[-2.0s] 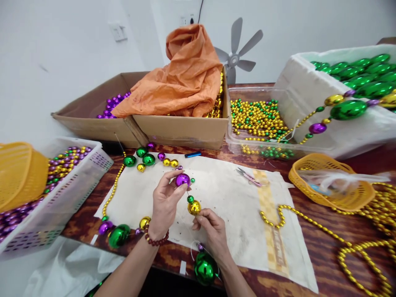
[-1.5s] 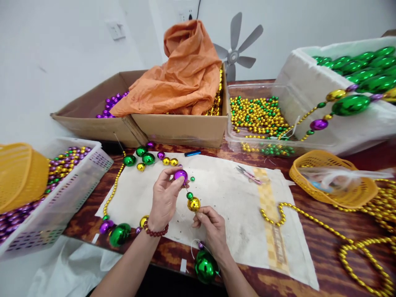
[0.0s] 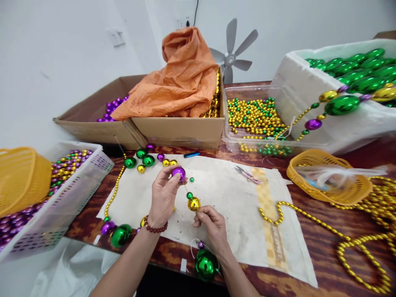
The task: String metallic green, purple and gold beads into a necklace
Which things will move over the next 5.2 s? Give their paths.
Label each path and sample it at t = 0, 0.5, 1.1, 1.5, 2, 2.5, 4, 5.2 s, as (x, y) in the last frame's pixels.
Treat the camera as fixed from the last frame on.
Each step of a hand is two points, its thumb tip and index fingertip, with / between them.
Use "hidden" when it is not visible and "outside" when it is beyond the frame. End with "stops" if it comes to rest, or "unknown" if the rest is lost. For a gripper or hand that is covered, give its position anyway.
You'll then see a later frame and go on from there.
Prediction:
long beading needle: (186, 190) (187, 187) (190, 192) (189, 192) (188, 193) (188, 191) (199, 186) (192, 188)
medium purple bead: (178, 174) (177, 169) (184, 179) (181, 179) (183, 179) (181, 177) (196, 180) (189, 182)
left hand: (182, 176)/(179, 169) (178, 166)/(177, 162) (187, 182)/(182, 171) (184, 178)/(181, 170) (187, 179)/(182, 172) (182, 176)/(182, 168) (180, 179)/(182, 179) (180, 164)/(183, 162)
right hand: (198, 212)/(197, 216) (198, 209)/(197, 214) (200, 212)/(198, 217) (199, 213)/(198, 219) (198, 214)/(196, 220) (200, 213)/(198, 217) (206, 205)/(204, 209) (204, 209)/(203, 214)

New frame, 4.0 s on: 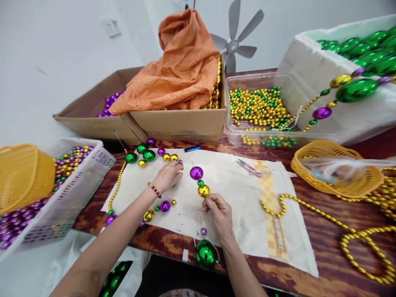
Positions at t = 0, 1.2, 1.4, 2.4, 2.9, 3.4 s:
strand of green, purple and gold beads: (206, 255) (205, 254) (205, 255) (200, 262) (201, 262) (204, 250)
long beading needle: (199, 180) (192, 182) (192, 182) (208, 180) (250, 188) (282, 179)
medium purple bead: (196, 173) (189, 175) (188, 175) (207, 172) (240, 192) (235, 193)
small gold bead: hidden (180, 161) (179, 160) (208, 163) hidden hidden
left hand: (180, 173)/(183, 173) (179, 158)/(182, 155) (180, 158)/(182, 155) (210, 159)/(210, 159) (259, 184)/(255, 181) (250, 188)/(249, 193)
right hand: (206, 198)/(205, 202) (204, 202)/(204, 207) (204, 202)/(203, 206) (208, 200)/(209, 204) (257, 185)/(253, 184) (282, 173)/(281, 177)

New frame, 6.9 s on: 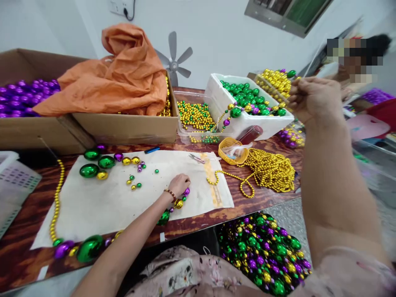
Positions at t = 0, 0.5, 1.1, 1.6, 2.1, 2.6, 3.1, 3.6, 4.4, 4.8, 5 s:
strand of green, purple and gold beads: (163, 218) (166, 219) (152, 200) (159, 205) (161, 208) (161, 209) (161, 208) (160, 205) (162, 210) stops
long beading needle: hidden hidden (181, 72) (162, 149) (151, 185) (154, 175) (152, 171) (149, 152) (159, 156) (156, 162) (156, 168)
large green bead: (106, 163) (106, 163) (107, 160) (108, 158) (131, 152) (134, 150) (137, 147) (153, 153) (166, 162) (163, 165) (163, 168)
left hand: (187, 182)/(190, 186) (190, 182)/(191, 185) (121, 164)/(121, 158) (114, 165)/(112, 155) (125, 148)/(132, 148) (126, 147)/(134, 148) (132, 147)/(132, 144) (149, 155)/(150, 150) (140, 171)/(144, 171) (141, 155)/(142, 155) (139, 154)/(141, 152)

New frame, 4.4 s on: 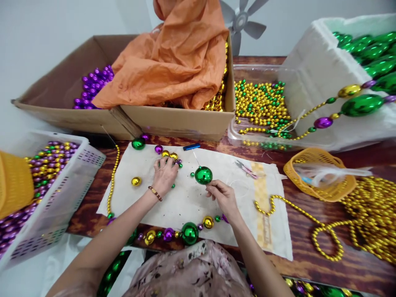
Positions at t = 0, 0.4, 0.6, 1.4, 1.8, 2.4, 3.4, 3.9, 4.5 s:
long beading needle: (197, 162) (192, 168) (191, 176) (191, 179) (200, 185) (197, 188) (199, 171) (184, 183) (185, 183)
large green bead: (204, 176) (200, 181) (200, 186) (200, 187) (205, 190) hidden (196, 201) stops
small light-purple bead: hidden (178, 162) (175, 161) (178, 164) (197, 182) hidden (194, 192) stops
medium gold bead: (136, 181) (136, 181) (136, 181) (136, 181) (136, 181) (136, 181) (146, 164) (162, 166) (165, 160)
left hand: (175, 170)/(178, 169) (177, 161)/(178, 159) (175, 159)/(178, 156) (178, 164)/(180, 161) (191, 177)/(192, 177) (187, 183)/(192, 183) (148, 164)/(147, 160) (163, 164)/(163, 159) (163, 155)/(167, 151)
right hand: (207, 186)/(206, 189) (208, 191)/(206, 194) (209, 195)/(207, 199) (211, 196)/(208, 201) (216, 196)/(212, 199) (204, 193)/(200, 196) (205, 190)/(200, 193) (197, 197)/(192, 198) (198, 199)/(192, 201)

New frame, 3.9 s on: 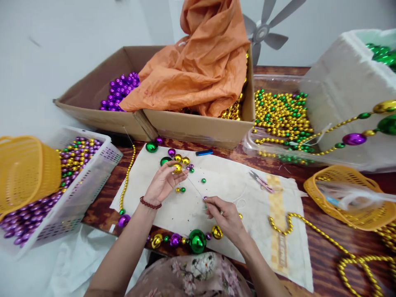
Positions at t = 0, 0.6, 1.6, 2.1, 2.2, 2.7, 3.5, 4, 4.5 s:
long beading needle: (196, 188) (197, 188) (196, 176) (211, 168) (210, 168) (198, 181) (199, 172) (202, 166) (193, 174)
medium gold bead: (177, 169) (181, 163) (201, 182) (217, 182) (216, 183) (205, 190) (208, 187) (208, 183) (202, 188)
small green bead: (204, 181) (204, 181) hidden hidden hidden (184, 161) (202, 177) (203, 172) (195, 178)
medium purple bead: (171, 153) (171, 153) (171, 153) (171, 153) (171, 153) (171, 153) (171, 153) (169, 147) (180, 163)
left hand: (178, 167)/(178, 162) (178, 159)/(182, 154) (192, 174)/(196, 167) (205, 183)/(209, 186) (205, 181)/(207, 185) (184, 161)/(185, 157) (174, 152)/(176, 151) (173, 148)/(172, 145) (177, 157)/(180, 153)
right hand: (209, 204)/(203, 204) (209, 207)/(203, 208) (208, 196)/(202, 197) (219, 193)/(215, 194) (219, 193)/(214, 194) (213, 200)/(206, 201) (213, 196)/(209, 199) (211, 194)/(207, 194) (206, 197)/(203, 200)

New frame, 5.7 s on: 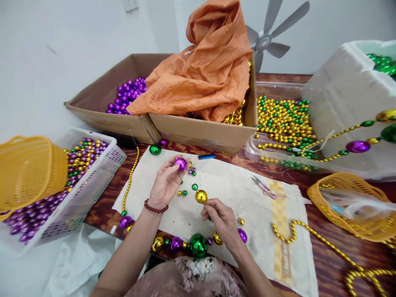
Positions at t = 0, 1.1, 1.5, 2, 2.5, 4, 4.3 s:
strand of green, purple and gold beads: (198, 246) (200, 245) (200, 245) (198, 245) (198, 246) (202, 253) (203, 252)
long beading needle: (191, 181) (198, 180) (197, 181) (191, 186) (191, 188) (229, 170) (228, 158)
medium purple bead: (181, 164) (194, 174) (193, 175) (186, 182) (186, 182) (208, 200) (207, 201)
small gold bead: (179, 193) (178, 190) (178, 188) (171, 166) (171, 168) hidden hidden
left hand: (180, 165)/(180, 158) (181, 191)/(185, 188) (179, 189)/(180, 188) (170, 166)/(174, 161) (171, 166)/(174, 165) (218, 188)/(219, 185) (216, 192)/(216, 194)
right hand: (207, 205)/(203, 210) (210, 198)/(208, 203) (209, 199)/(208, 204) (208, 204)/(206, 209) (208, 205)/(206, 210) (241, 148)/(234, 153) (220, 172)/(218, 175)

